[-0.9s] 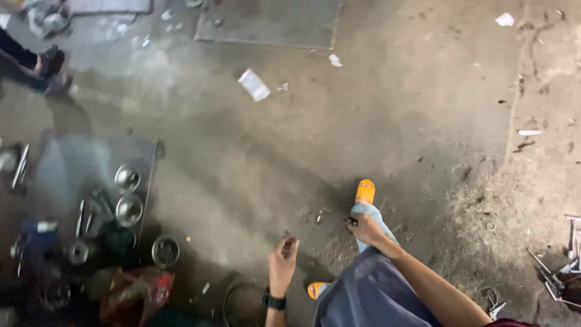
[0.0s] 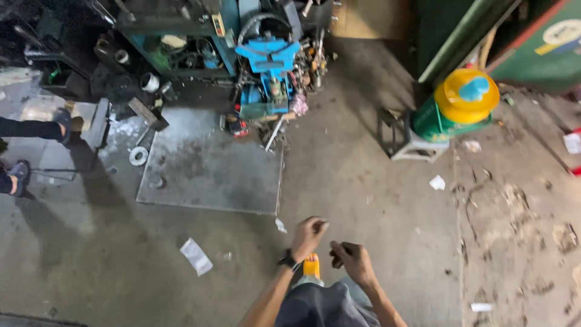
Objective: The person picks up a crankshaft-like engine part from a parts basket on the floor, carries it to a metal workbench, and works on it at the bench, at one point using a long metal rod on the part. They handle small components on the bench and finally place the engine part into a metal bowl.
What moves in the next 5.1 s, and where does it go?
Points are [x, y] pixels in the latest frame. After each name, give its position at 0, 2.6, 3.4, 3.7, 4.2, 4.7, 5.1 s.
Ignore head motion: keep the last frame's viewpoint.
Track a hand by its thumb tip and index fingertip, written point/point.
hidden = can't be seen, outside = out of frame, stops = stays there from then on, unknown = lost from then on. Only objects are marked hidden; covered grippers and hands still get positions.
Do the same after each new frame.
long metal rod with dark handle: hidden [319, 63] [299, 60] [284, 78] [239, 132] [165, 220] outside
left hand: [326, 225]/[324, 223] [341, 166]/[346, 168] [343, 154]/[345, 157] [332, 96]/[333, 99] [255, 125]/[253, 126] [181, 240]/[174, 245] outside
right hand: [334, 245]/[333, 254] [325, 59]/[327, 59] [305, 61]/[307, 60] [336, 58]/[340, 61] [283, 117]/[285, 123] [168, 220]/[179, 223] outside

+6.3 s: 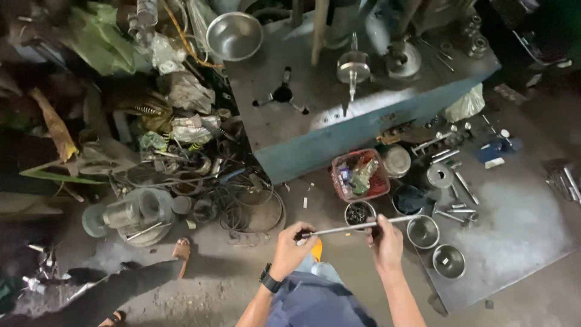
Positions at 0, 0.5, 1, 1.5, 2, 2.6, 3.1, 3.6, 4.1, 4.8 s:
long metal rod with dark handle: [357, 227] [345, 114] [303, 86] [289, 80] [289, 80] [292, 77] [295, 82] [295, 80] [298, 70] [292, 62]
left hand: [316, 239]/[314, 233] [281, 134]/[280, 126] [257, 110]/[259, 107] [262, 99]/[262, 96] [258, 100]/[259, 99] [252, 106]/[253, 104] [260, 101]/[261, 99] [252, 106]/[254, 104] [255, 103]/[257, 101] [262, 107]/[263, 104]
right hand: [383, 218]/[372, 222] [353, 110]/[345, 113] [299, 84]/[300, 87] [283, 80]/[288, 79] [286, 78]/[293, 85] [287, 76]/[288, 79] [293, 77]/[294, 85] [291, 79]/[291, 81] [295, 68]/[299, 75] [288, 60]/[292, 66]

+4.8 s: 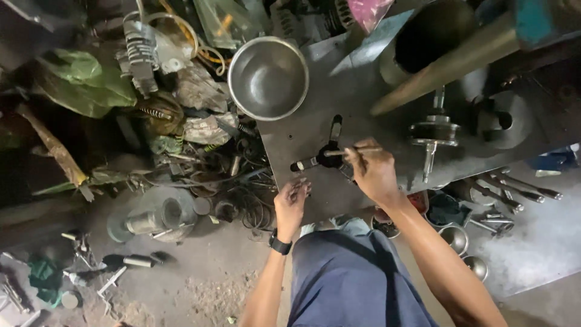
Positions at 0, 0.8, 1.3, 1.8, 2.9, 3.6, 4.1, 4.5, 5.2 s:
long metal rod with dark handle: [352, 152] [341, 155] [341, 147] [401, 103] [356, 130] [357, 144] [338, 147] [343, 154] [381, 104]
right hand: [347, 150]/[351, 157] [335, 157]/[337, 154] [335, 149]/[337, 149] [398, 97]/[390, 103] [350, 126]/[357, 133] [354, 143]/[357, 144] [333, 147]/[333, 145] [338, 157]/[336, 154] [373, 114]/[368, 120]

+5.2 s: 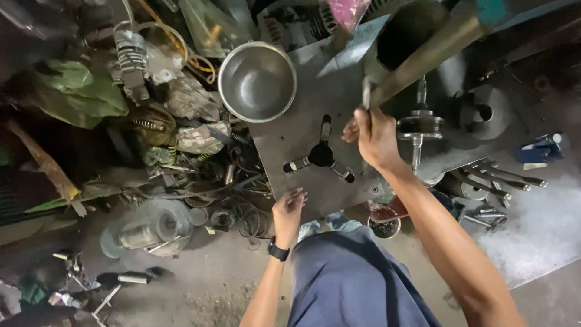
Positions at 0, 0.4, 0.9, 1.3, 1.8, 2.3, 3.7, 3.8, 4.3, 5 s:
long metal rod with dark handle: [366, 102] [359, 142] [345, 146] [341, 145] [353, 137] [362, 154] [360, 165] [360, 165] [361, 164] [402, 173]
left hand: [301, 195]/[301, 189] [307, 192]/[307, 185] [300, 198]/[300, 191] [298, 196]/[299, 190] [300, 195]/[300, 189] [304, 186]/[304, 180] [302, 184]/[303, 178] [303, 184]/[304, 178] [305, 189]/[305, 181] [315, 162]/[313, 163]
right hand: [359, 111]/[355, 118] [359, 138]/[354, 141] [340, 146]/[342, 150] [335, 143]/[341, 148] [347, 134]/[344, 140] [363, 148]/[360, 148] [358, 162]/[353, 164] [358, 162]/[353, 162] [357, 162]/[352, 163] [403, 172]/[399, 169]

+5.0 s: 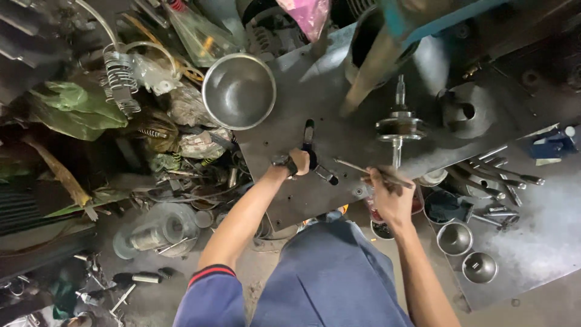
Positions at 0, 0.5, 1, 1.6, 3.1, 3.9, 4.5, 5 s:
long metal rod with dark handle: [373, 173] [377, 174] [380, 177] [379, 175] [374, 175] [370, 175] [342, 158] [365, 157]
right hand: [373, 171]/[371, 169] [378, 173]/[374, 171] [381, 175]/[377, 172] [380, 175]/[376, 173] [374, 176]/[371, 173] [361, 172]/[361, 169] [331, 159]/[330, 157] [352, 155]/[354, 154]

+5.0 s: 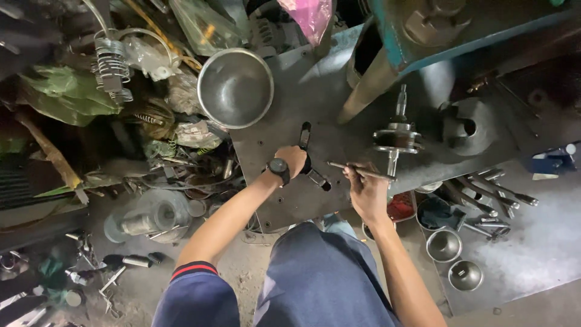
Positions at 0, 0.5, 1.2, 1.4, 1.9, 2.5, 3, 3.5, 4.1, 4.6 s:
long metal rod with dark handle: [361, 171] [362, 172] [363, 172] [362, 172] [361, 173] [322, 160] [407, 308] outside outside outside
small dark metal ring: hidden hidden [308, 158] [304, 128] [302, 113] [299, 91] hidden hidden hidden hidden
left hand: [298, 159]/[294, 164] [299, 158]/[296, 160] [297, 161]/[291, 160] [307, 130]/[307, 127] [296, 74]/[292, 78] [297, 171]/[294, 160] [409, 308]/[412, 310] outside outside outside
right hand: [348, 168]/[350, 167] [348, 169]/[349, 167] [349, 170]/[350, 167] [349, 171]/[350, 168] [349, 174]/[350, 169] [317, 188]/[328, 184] outside outside outside outside

